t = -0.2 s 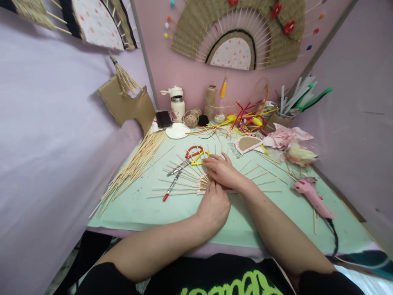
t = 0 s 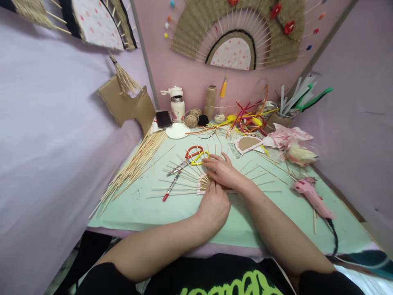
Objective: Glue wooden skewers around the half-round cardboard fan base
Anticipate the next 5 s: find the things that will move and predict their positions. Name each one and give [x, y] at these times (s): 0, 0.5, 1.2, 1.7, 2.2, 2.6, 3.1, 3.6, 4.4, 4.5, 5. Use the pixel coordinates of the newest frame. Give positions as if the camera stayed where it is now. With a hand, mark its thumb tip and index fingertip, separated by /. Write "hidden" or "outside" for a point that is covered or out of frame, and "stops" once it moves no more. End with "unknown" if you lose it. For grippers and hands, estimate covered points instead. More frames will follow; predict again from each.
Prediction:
left hand: [225, 198]/[221, 185] [226, 198]/[221, 185] [229, 199]/[224, 182] [241, 207]/[235, 197] [240, 207]/[234, 199] [239, 207]/[234, 199] [239, 207]/[234, 199] [239, 208]/[233, 200] stops
right hand: [209, 171]/[201, 168] [208, 171]/[201, 168] [211, 165]/[203, 161] [206, 171]/[197, 168] [205, 173]/[197, 171] [205, 172]/[198, 171] [205, 172]/[198, 171] [205, 172]/[198, 171] [205, 172]/[198, 171] [205, 172]/[197, 170] [199, 174]/[192, 174]

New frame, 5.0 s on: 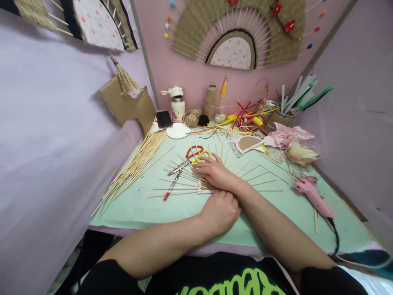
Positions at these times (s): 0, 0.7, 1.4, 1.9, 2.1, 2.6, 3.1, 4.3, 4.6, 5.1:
right hand: [199, 174]/[192, 174] [197, 165]/[199, 170] [198, 166]/[199, 170] [197, 165]/[198, 169] [198, 166]/[199, 169] [196, 165]/[200, 168] [207, 162]/[208, 165] [204, 173]/[207, 176] [204, 173]/[207, 178] [200, 168]/[203, 173]

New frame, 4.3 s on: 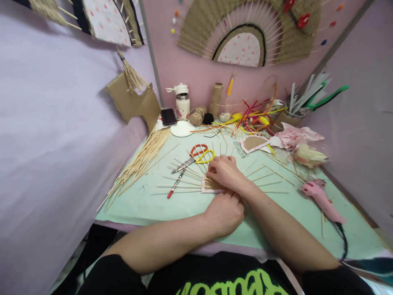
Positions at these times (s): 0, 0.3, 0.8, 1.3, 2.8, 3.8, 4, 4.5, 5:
right hand: [208, 172]/[211, 175] [208, 172]/[211, 177] [205, 167]/[207, 172] [205, 167]/[207, 171] [217, 154]/[215, 155] [200, 167]/[202, 172] stops

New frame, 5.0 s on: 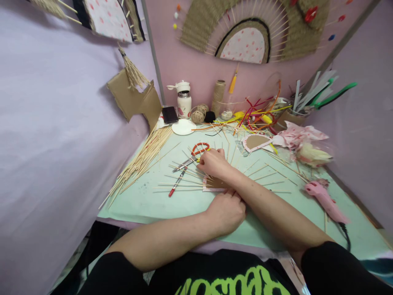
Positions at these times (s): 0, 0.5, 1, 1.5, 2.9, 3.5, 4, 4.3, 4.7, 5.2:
left hand: [245, 209]/[241, 204] [245, 209]/[241, 204] [245, 209]/[241, 203] [245, 209]/[241, 204] [246, 210]/[241, 203] [247, 211]/[242, 198] [231, 187]/[229, 186] [184, 157]/[185, 157] [189, 161]/[184, 161] [188, 161]/[184, 163]
right hand: [201, 164]/[204, 168] [203, 165]/[203, 168] [201, 164]/[204, 168] [197, 169]/[200, 171] [207, 170]/[207, 170] [224, 150]/[220, 150] [221, 150]/[219, 150] stops

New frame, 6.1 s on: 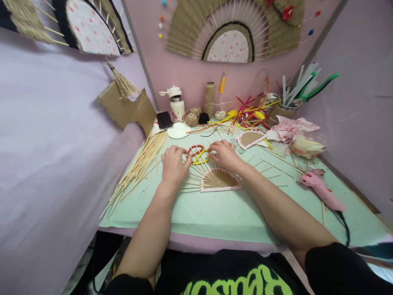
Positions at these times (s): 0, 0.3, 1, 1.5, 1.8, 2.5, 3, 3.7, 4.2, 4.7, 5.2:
left hand: [191, 155]/[189, 155] [245, 210]/[233, 209] [243, 206]/[238, 199] stops
right hand: [210, 154]/[208, 154] [206, 161]/[202, 156] [210, 168]/[199, 160] [210, 167]/[200, 159] [210, 167]/[201, 159] [211, 167]/[200, 158] [206, 168]/[195, 162] [206, 167]/[196, 164] [207, 168]/[197, 164] [206, 167]/[197, 164] [201, 169]/[192, 168]

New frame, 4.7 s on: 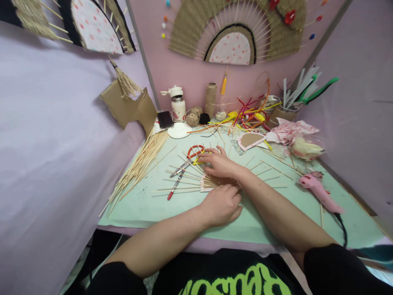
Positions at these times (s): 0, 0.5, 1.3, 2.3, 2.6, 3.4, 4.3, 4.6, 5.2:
right hand: [207, 167]/[197, 164] [201, 169]/[192, 168] [202, 169]/[194, 166] [204, 165]/[207, 168] [200, 160]/[201, 164] [194, 156]/[196, 155] stops

